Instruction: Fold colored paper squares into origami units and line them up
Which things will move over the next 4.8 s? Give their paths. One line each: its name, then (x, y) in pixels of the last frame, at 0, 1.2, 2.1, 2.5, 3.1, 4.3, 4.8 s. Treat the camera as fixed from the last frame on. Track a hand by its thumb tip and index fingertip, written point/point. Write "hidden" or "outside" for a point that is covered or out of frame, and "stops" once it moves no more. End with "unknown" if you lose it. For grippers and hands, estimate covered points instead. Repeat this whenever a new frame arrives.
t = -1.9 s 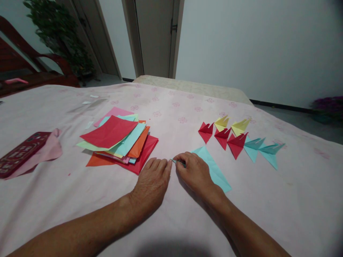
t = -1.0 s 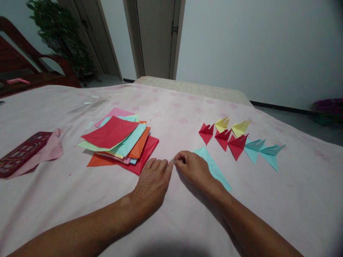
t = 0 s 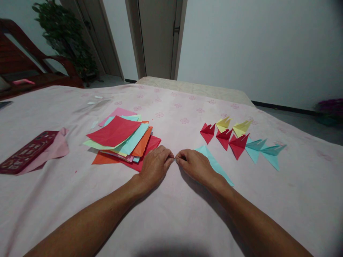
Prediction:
light blue origami paper: (211, 161) (204, 155) stops
left hand: (173, 158)/(172, 160) (171, 157)/(173, 157) (170, 150)/(170, 154) (171, 173)/(178, 164) (167, 170)/(176, 159) stops
right hand: (179, 159)/(177, 161) (190, 166)/(187, 163) (190, 172)/(178, 163) stops

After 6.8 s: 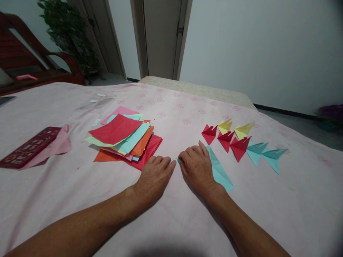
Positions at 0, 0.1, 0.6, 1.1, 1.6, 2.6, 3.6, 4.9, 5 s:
light blue origami paper: (215, 167) (215, 167) (215, 168) (215, 167) (196, 168) (206, 175) (209, 178) (201, 172) (202, 172)
left hand: (168, 171)/(175, 164) (168, 171)/(176, 164) (169, 172)/(174, 165) (168, 169)/(175, 161) (168, 171)/(176, 162) (168, 168)/(176, 163) (189, 182)/(194, 168) (186, 185)/(193, 170) (185, 185)/(192, 169)
right hand: (180, 159)/(181, 160) (180, 159)/(181, 160) (179, 159)/(180, 162) (178, 160)/(179, 163) (200, 158)/(203, 140) (220, 171)/(209, 169) (222, 174)/(211, 173) (203, 180)/(213, 164) (207, 181)/(217, 165)

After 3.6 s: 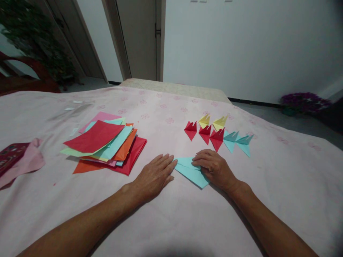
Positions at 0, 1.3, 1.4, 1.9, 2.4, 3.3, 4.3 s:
light blue origami paper: (192, 170) (184, 166) (185, 165) (193, 168) (193, 168) (193, 168) (188, 166)
left hand: (173, 177)/(177, 162) (171, 179)/(176, 164) (170, 180)/(176, 164) (165, 188)/(169, 170) (161, 200)/(172, 187) (161, 198)/(173, 187) (177, 198)/(196, 193)
right hand: (202, 164)/(192, 165) (186, 173)/(194, 156) (190, 172)/(198, 157) (215, 172)/(220, 163) (217, 171)/(219, 163) (218, 171)/(218, 164) (199, 193)/(190, 187)

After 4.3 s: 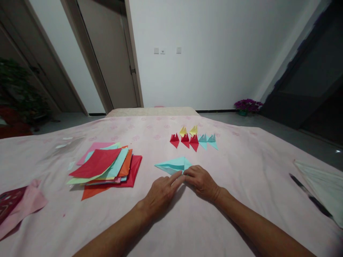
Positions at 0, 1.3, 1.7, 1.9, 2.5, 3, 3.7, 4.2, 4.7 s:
light blue origami paper: (177, 166) (169, 168) (168, 166) (168, 163) (172, 169) (172, 166) (175, 169) (173, 163) (172, 161)
left hand: (174, 188)/(185, 178) (158, 169)/(157, 173) (158, 166)/(155, 168) (157, 163)/(153, 167) (154, 174)/(158, 170) (154, 175)/(157, 171) (158, 172)/(160, 172) (161, 169)/(162, 170) (158, 167)/(157, 169)
right hand: (188, 182)/(181, 180) (187, 175)/(171, 166) (186, 172)/(172, 163) (183, 171)/(172, 163) (180, 178)/(171, 173) (180, 176)/(174, 177) (190, 169)/(183, 164) (184, 164)/(184, 166) (182, 161)/(188, 164)

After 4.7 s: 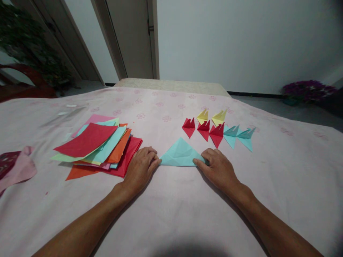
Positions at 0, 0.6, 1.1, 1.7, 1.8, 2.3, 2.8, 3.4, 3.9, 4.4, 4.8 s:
light blue origami paper: (181, 156) (180, 167) (179, 162) (178, 159) (178, 159) (179, 159) (179, 160) (181, 162) (181, 162) (187, 164) (196, 170)
left hand: (160, 161)/(158, 164) (152, 167)/(156, 165) (154, 171)/(159, 166) (153, 162)/(155, 163) (153, 161)/(155, 163) (155, 159)/(154, 162) (154, 158)/(154, 160) (163, 176)/(168, 164) (177, 193)/(177, 171) (177, 196)/(181, 175) (175, 186)/(182, 170)
right hand: (195, 159)/(203, 166) (198, 178)/(188, 178) (182, 186)/(177, 182) (187, 170)/(179, 161) (186, 170)/(180, 164) (187, 170)/(180, 165) (189, 170)/(184, 165) (198, 175)/(189, 172) (201, 168)/(192, 169) (189, 157)/(189, 144) (195, 156)/(192, 149)

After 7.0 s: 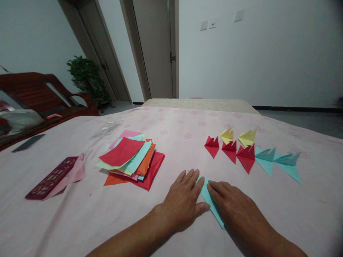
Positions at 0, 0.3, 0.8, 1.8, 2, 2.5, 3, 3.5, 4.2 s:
light blue origami paper: (209, 197) (207, 189) (218, 189) (228, 209) (231, 210) (219, 205) (211, 196) (210, 190) (211, 185)
left hand: (212, 209)/(206, 180) (212, 206)/(205, 178) (221, 194)/(221, 180) (217, 216)/(208, 186) (227, 222)/(217, 184) (190, 182)/(195, 170) (180, 188)/(191, 180) (186, 186)/(191, 183) (186, 185)/(186, 186)
right hand: (222, 199)/(206, 190) (223, 205)/(208, 192) (221, 208)/(211, 195) (242, 202)/(229, 183) (239, 189)/(234, 191) (256, 226)/(224, 199) (235, 225)/(208, 198) (228, 217)/(212, 205) (223, 199)/(216, 182)

